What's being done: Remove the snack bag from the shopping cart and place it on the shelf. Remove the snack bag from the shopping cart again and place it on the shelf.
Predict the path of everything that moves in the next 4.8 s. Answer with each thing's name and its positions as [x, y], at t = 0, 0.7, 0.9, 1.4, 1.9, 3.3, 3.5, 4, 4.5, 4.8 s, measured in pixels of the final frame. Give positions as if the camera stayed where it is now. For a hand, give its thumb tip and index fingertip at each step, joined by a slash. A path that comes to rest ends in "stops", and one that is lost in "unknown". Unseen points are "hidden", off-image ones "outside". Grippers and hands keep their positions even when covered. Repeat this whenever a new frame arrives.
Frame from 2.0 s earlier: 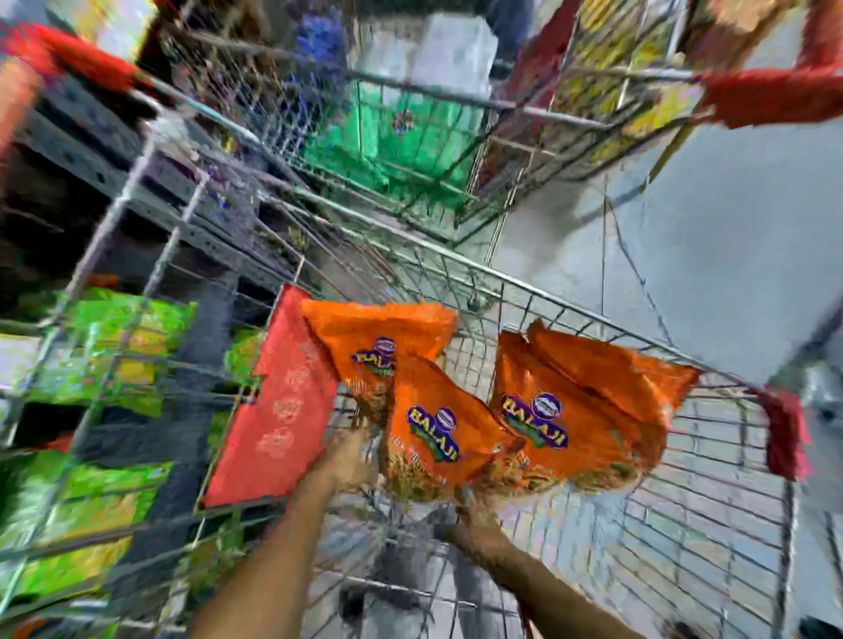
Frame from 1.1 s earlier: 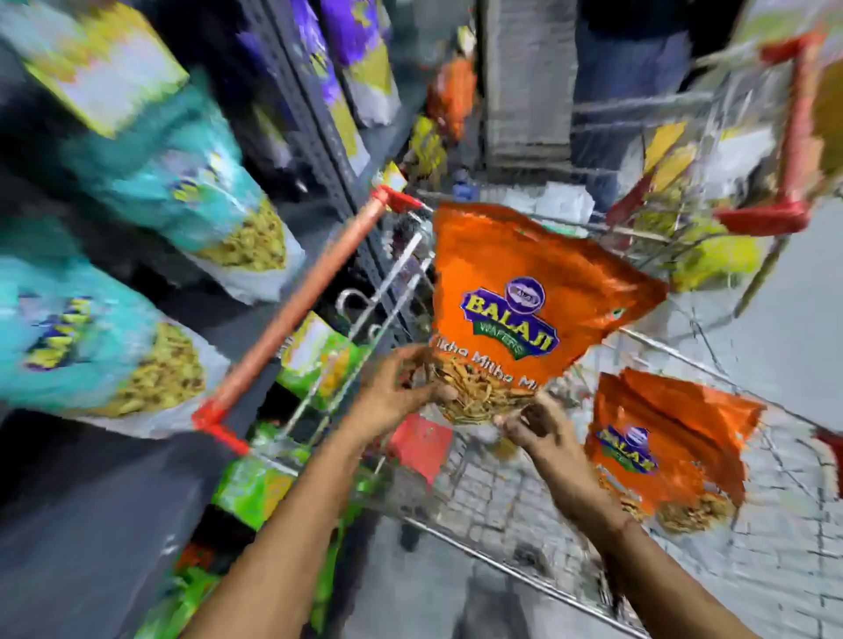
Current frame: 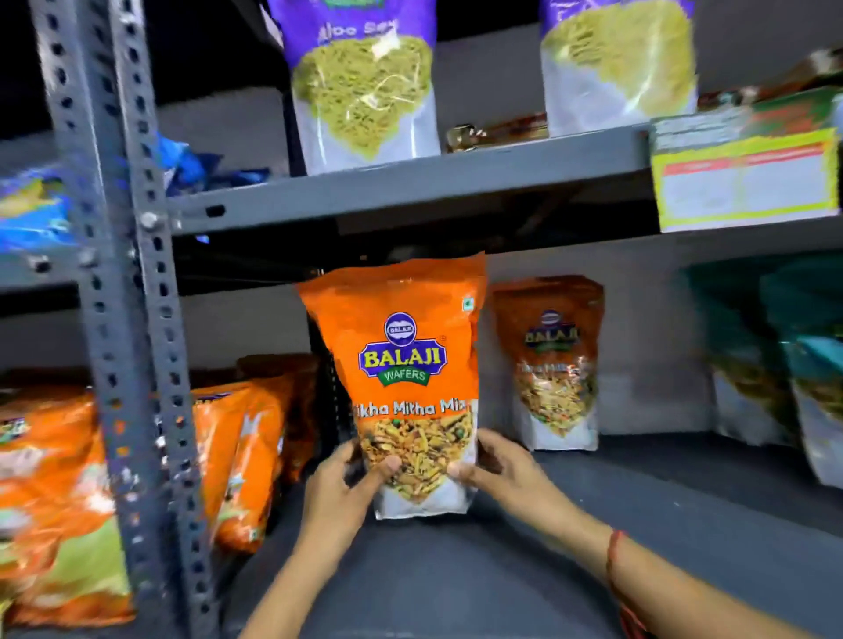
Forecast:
orange Balaji Tikha Mitha Mix bag: [408, 389] [392, 395] stops
orange Balaji Tikha Mitha Mix bag: hidden hidden hidden hidden hidden hidden hidden outside [617, 375] [583, 384]
left hand: [400, 462]/[390, 446] [383, 445]/[375, 442] [382, 445]/[369, 439] [607, 407]/[570, 367] unknown
right hand: [451, 467]/[447, 440] [422, 458]/[420, 440] [420, 457]/[426, 428] [644, 404]/[665, 365] unknown

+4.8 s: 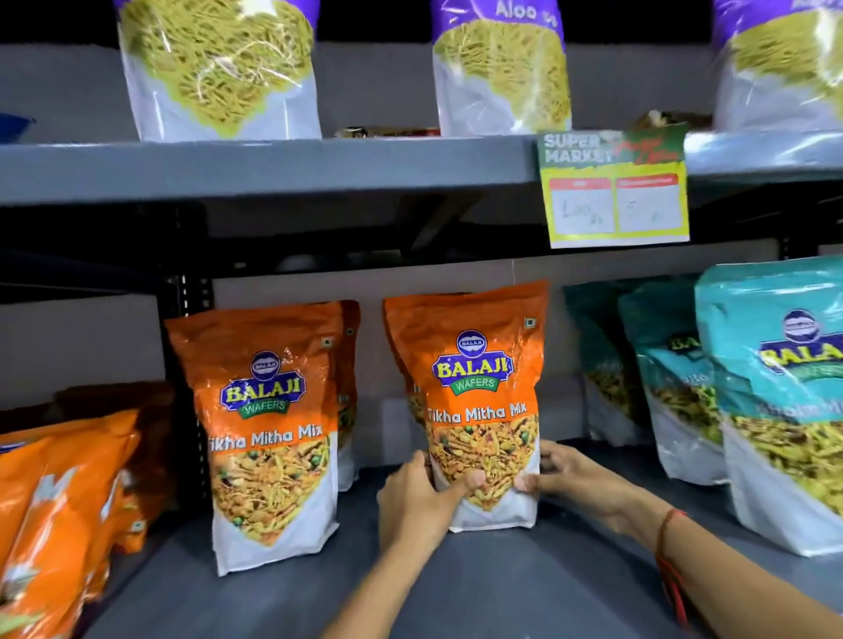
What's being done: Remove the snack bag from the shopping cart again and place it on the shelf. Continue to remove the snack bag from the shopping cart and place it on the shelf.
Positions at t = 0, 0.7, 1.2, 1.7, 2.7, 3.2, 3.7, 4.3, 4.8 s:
orange Balaji Tikha Mitha Mix bag: [477, 406] [503, 411] stops
orange Balaji Tikha Mitha Mix bag: hidden hidden hidden hidden hidden outside [736, 371] [393, 464] [384, 460]
left hand: [491, 468]/[445, 470] [553, 442]/[503, 399] outside unknown
right hand: [511, 485]/[500, 461] [590, 429]/[615, 390] unknown

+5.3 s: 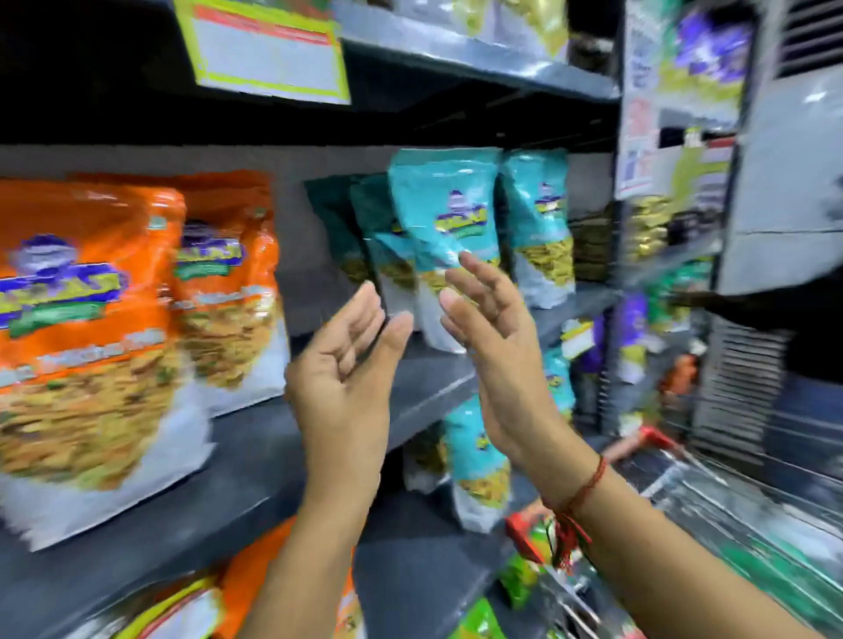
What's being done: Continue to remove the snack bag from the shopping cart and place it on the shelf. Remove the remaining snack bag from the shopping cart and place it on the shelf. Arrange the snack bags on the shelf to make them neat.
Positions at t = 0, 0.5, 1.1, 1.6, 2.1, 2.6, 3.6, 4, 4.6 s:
orange Balaji Tikha Mitha Mix bag: outside outside outside outside outside [545, 223] [382, 282] stops
left hand: [425, 326]/[395, 286] outside outside outside [828, 573]/[804, 538] [483, 320]/[456, 281] [382, 309]/[354, 318] [371, 319]/[322, 298] outside
right hand: [465, 304]/[476, 261] outside outside outside outside [523, 369]/[542, 318] [411, 323]/[414, 294] [423, 297]/[452, 250] outside

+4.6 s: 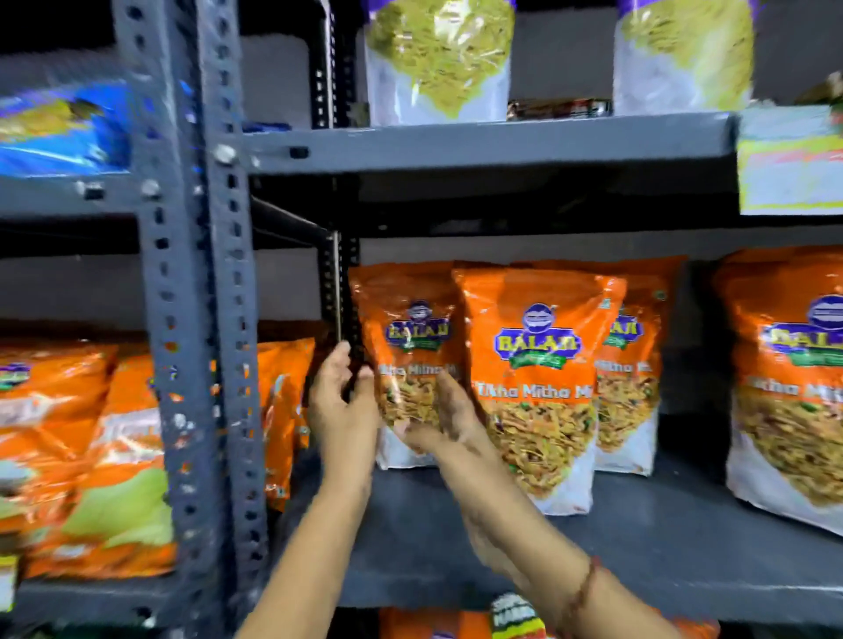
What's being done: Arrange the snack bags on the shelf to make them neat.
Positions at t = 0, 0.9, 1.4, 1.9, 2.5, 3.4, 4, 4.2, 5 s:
orange Balaji Tikha Mitha Mix bag: [411, 362] [433, 363] [487, 363] stops
orange Balaji Tikha Mitha Mix bag: [632, 365] [632, 365] [632, 365] [632, 365] [632, 365] [632, 365] [611, 360] [608, 360] [615, 359]
orange Balaji Tikha Mitha Mix bag: [537, 389] [537, 389] [537, 389] [534, 392] [452, 399] [438, 399] stops
left hand: [367, 376]/[352, 351] [390, 403]/[397, 399] [386, 394]/[385, 374] [535, 485]/[494, 418] [439, 504]/[422, 450] [425, 501]/[402, 438] [630, 438]/[584, 386] [626, 442]/[572, 410] [623, 443]/[566, 421]
right hand: [392, 432]/[421, 368] [409, 438]/[422, 432] [407, 448]/[427, 389] [560, 508]/[560, 439] [472, 530]/[484, 468] [464, 521]/[478, 449] [630, 447]/[678, 398] [627, 462]/[648, 411] [617, 467]/[618, 413]

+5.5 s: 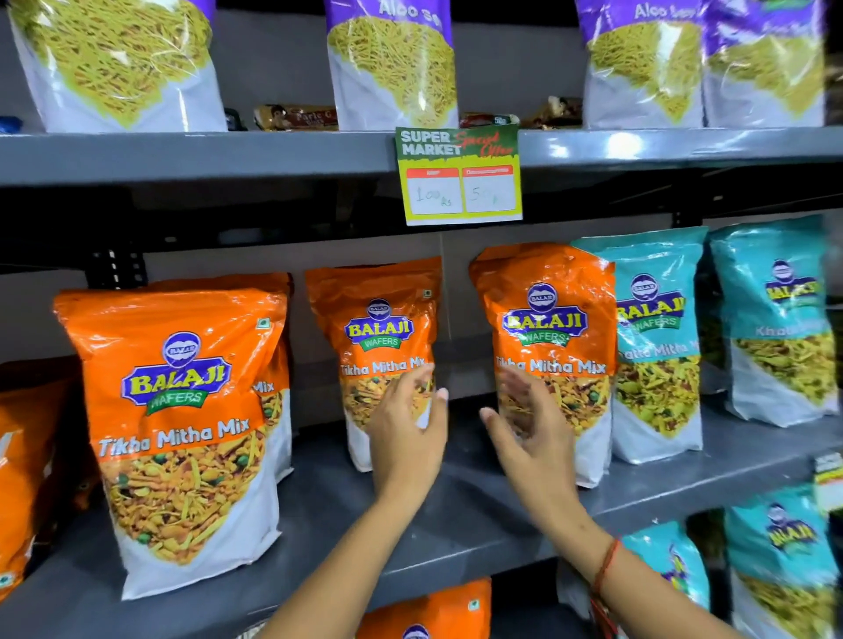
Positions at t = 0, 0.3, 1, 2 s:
orange Balaji Tikha Mitha Mix bag: [553, 358] [546, 362] [456, 364] [401, 387]
left hand: [440, 394]/[429, 368] [536, 416]/[506, 390] [474, 420]/[416, 395] [389, 468]/[359, 426]
right hand: [486, 411]/[504, 368] [578, 429]/[614, 389] [488, 460]/[498, 409] [438, 469]/[449, 418]

